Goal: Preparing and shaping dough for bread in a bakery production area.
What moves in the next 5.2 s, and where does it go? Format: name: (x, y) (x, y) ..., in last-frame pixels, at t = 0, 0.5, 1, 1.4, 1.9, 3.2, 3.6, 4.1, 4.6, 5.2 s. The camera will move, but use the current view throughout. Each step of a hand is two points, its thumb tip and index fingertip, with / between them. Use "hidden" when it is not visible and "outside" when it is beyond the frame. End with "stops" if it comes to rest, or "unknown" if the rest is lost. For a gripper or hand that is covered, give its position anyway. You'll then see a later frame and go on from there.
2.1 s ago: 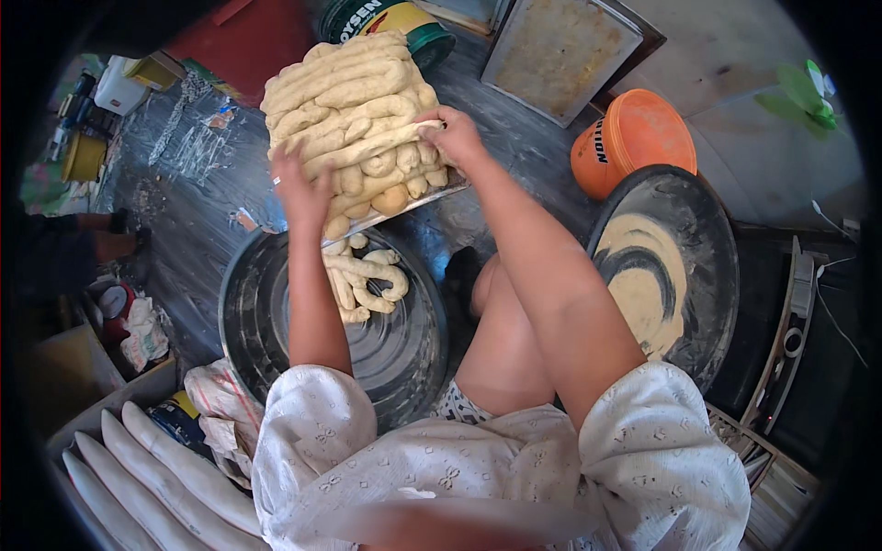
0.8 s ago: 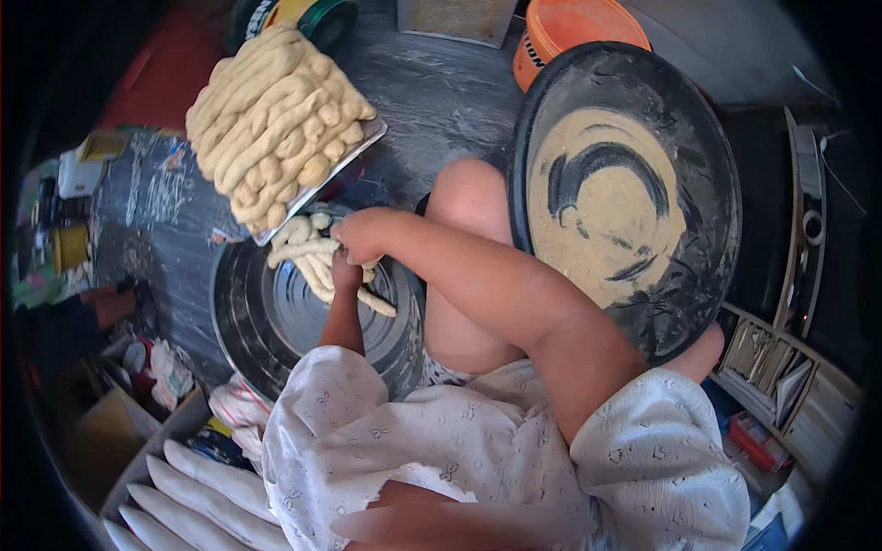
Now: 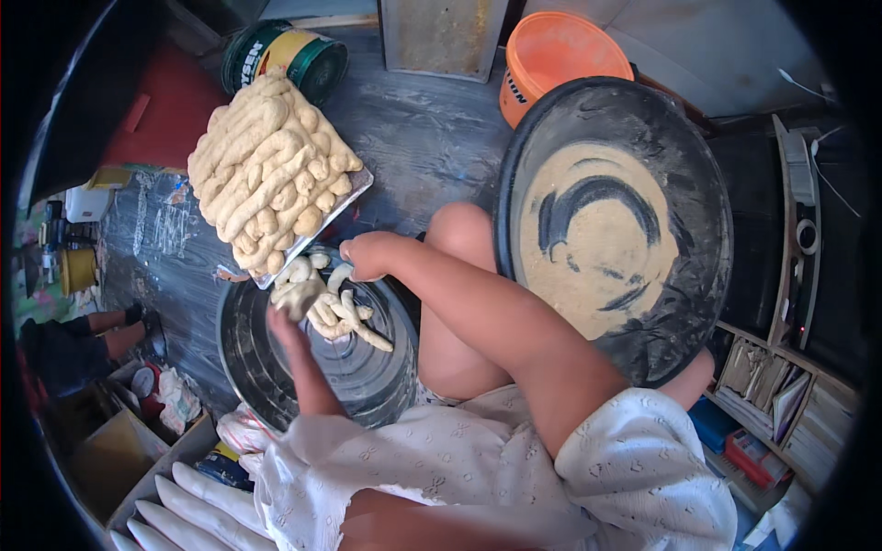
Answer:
long dough rope: (298, 289) (180, 418) (757, 327) (627, 231) (605, 240) (544, 312) (546, 314) (534, 329) (553, 279) (540, 281)
right hand: (354, 282)/(347, 257) (289, 406)/(242, 353) (709, 265)/(699, 224) (652, 265)/(664, 251) (507, 263)/(497, 249) (570, 323)/(567, 305) (567, 326)/(569, 305) (558, 335)/(551, 321) (603, 280)/(605, 267) (590, 277)/(597, 268)

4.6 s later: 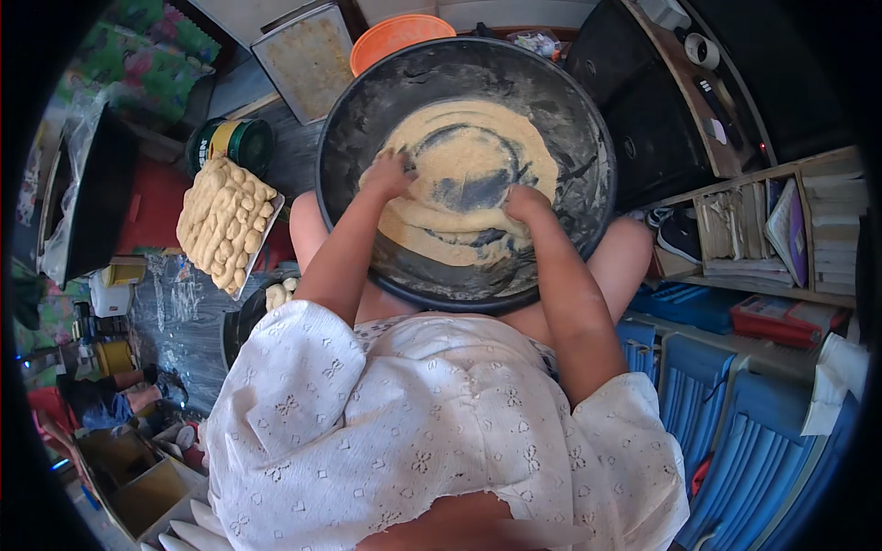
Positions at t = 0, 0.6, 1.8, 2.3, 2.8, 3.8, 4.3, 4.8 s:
long dough rope: (444, 220) (430, 226) (430, 230) (437, 192) (456, 200) (467, 206) (451, 212) (442, 216)
left hand: (423, 181)/(409, 162) (438, 267)/(441, 230) (375, 183)/(393, 192) (413, 159)/(446, 159) (437, 164)/(454, 157) (452, 172)/(462, 174) (434, 171)/(441, 175) (420, 173)/(431, 175)
right hand: (509, 210)/(511, 199) (491, 210)/(498, 201) (412, 229)/(411, 192) (448, 233)/(443, 188) (479, 203)/(484, 185) (497, 185)/(499, 183) (682, 178)/(687, 174) (686, 169)/(679, 166)

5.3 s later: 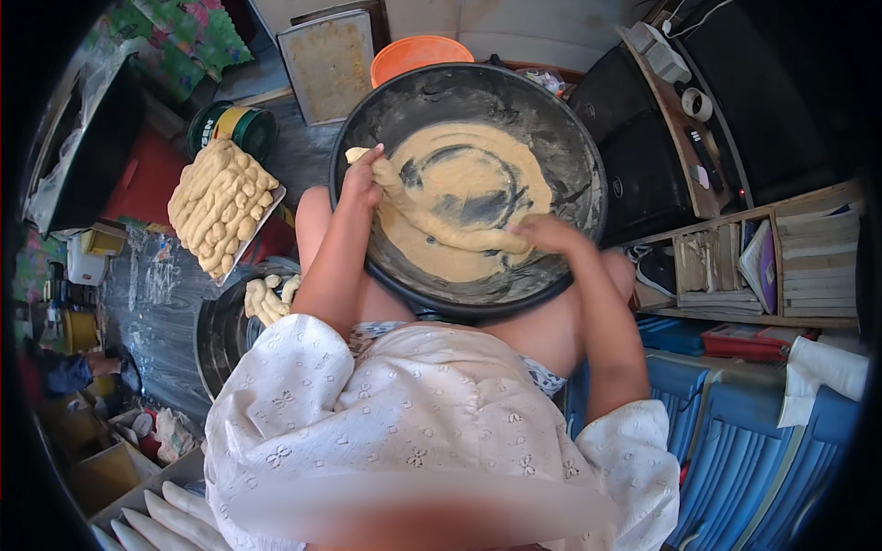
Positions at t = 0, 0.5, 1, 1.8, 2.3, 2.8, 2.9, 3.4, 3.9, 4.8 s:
long dough rope: (434, 226) (420, 218) (419, 217) (433, 229) (421, 187) (469, 174) (437, 175) (466, 157) (482, 158) (497, 95)
left hand: (378, 142)/(384, 149) (360, 159)/(376, 167) (373, 149)/(402, 154) (392, 176)/(387, 161) (418, 159)/(412, 146) (442, 155)/(467, 160) (431, 140)/(453, 149) (492, 79)/(487, 86) (463, 223)/(474, 206) (552, 12)/(537, 17)
right hand: (511, 230)/(521, 233) (396, 245)/(399, 239) (398, 150)/(387, 145) (471, 171)/(466, 170) (417, 202)/(418, 166) (470, 157)/(458, 155) (441, 181)/(448, 170) (435, 189)/(444, 163) (506, 162)/(501, 148) (447, 149)/(471, 125)

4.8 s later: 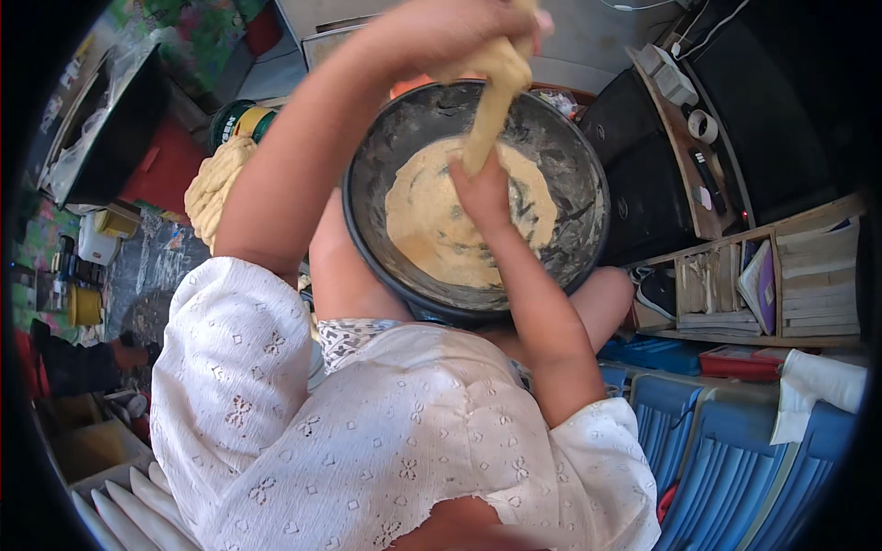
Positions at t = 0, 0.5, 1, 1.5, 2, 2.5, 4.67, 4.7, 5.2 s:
long dough rope: (492, 110) (336, 128) (263, 136) (210, 200) (232, 168) (234, 176) (228, 183) stops
left hand: (535, 29)/(525, 35) (330, 75)/(343, 54) (146, 80)/(163, 82) (183, 147)/(187, 156) (220, 183)/(218, 177) (207, 166)/(202, 170) (321, 346)/(307, 339) (333, 355)/(316, 345) (353, 363)/(352, 356)
right hand: (447, 162)/(472, 140) (448, 247)/(448, 196) (389, 224)/(394, 204) (290, 247)/(270, 240) (260, 218)/(248, 197) (251, 223)/(244, 203) (289, 141)/(295, 124) (303, 125)/(311, 111) (288, 301)/(278, 281)

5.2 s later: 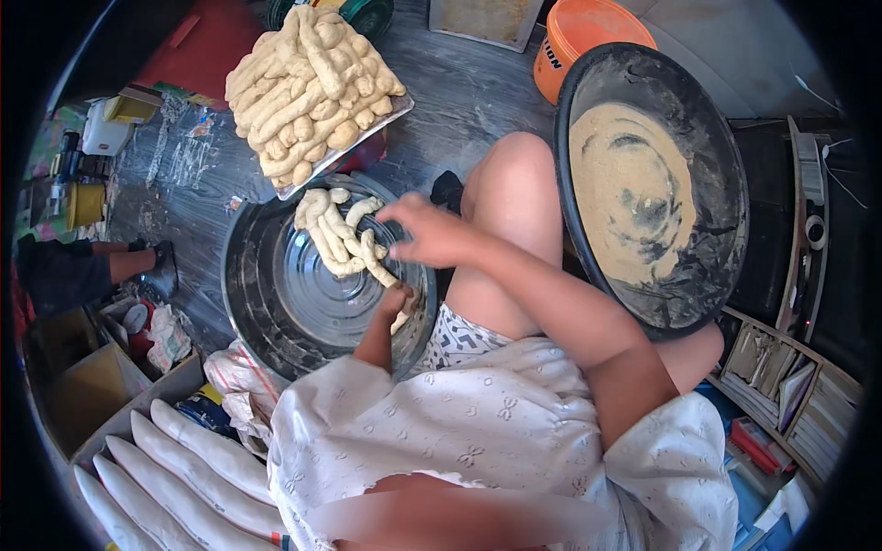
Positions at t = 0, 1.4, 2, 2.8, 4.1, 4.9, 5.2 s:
large black basin with crumbs: (652, 190) (623, 194) (650, 200) stops
dough rope: (404, 309) (610, 244) (588, 235) (603, 260) (594, 246) (625, 230) (651, 234)
left hand: (412, 299)/(411, 289) (607, 164)/(611, 144) (618, 151)/(622, 135) (577, 251)/(584, 220) (590, 213)/(580, 186) (624, 243)/(631, 237) (632, 221)/(655, 182)
right hand: (399, 252)/(385, 218) (674, 191)/(688, 193) (579, 252)/(578, 208) (634, 257)/(636, 242) (602, 283)/(600, 269) (611, 248)/(614, 208) (647, 259)/(644, 234)

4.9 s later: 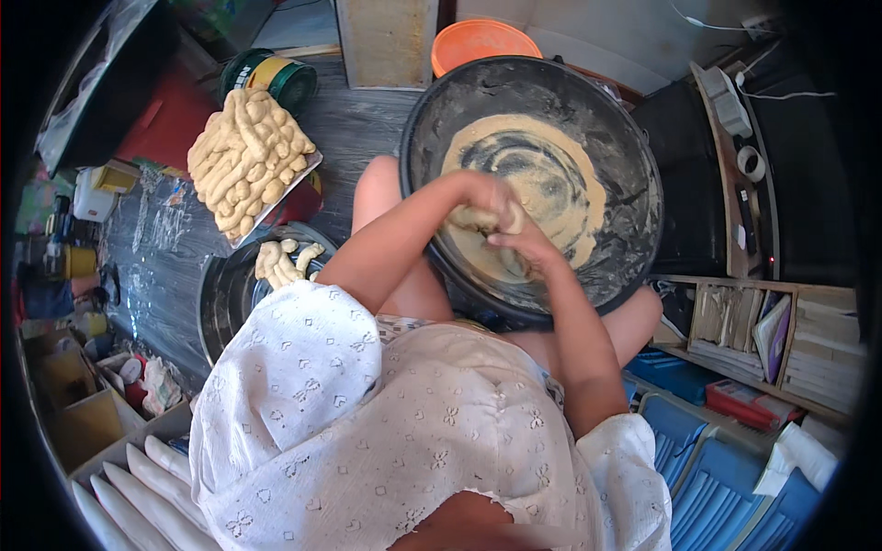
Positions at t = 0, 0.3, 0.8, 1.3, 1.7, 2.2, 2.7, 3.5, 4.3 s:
dough rope: (504, 220) (527, 214) (586, 139) (595, 142) (391, 81) (208, 191) (237, 166) (226, 153) (226, 152)
left hand: (501, 231)/(515, 224) (498, 208)/(514, 166) (690, 104)/(672, 74) (682, 101)/(657, 98) outside (171, 123)/(171, 137) (233, 133)/(222, 126) (229, 168)/(216, 162) (272, 340)/(261, 342)
right hand: (493, 240)/(495, 204) (530, 239)/(527, 218) (541, 169)/(539, 150) (535, 124)/(575, 91) (490, 218)/(485, 197) (249, 246)/(235, 227) (262, 209)/(259, 198) (244, 207)/(245, 186) (257, 232)/(247, 214)

